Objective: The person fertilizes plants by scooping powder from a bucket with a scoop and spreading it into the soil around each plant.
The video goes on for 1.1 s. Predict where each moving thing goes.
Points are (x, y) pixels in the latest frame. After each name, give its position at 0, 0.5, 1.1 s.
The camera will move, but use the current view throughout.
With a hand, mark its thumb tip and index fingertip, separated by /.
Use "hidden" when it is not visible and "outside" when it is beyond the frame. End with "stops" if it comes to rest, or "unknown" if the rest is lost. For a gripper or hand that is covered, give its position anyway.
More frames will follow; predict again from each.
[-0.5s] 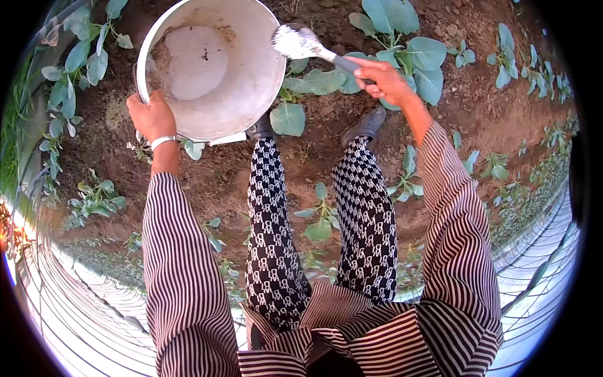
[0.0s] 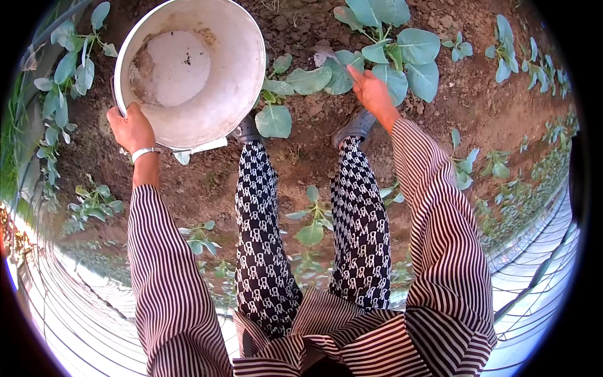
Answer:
scoop with gray handle: (332, 61) (335, 35) hidden
right hand: (357, 85)/(350, 67) (349, 59)/(346, 44) (346, 99)/(348, 76)

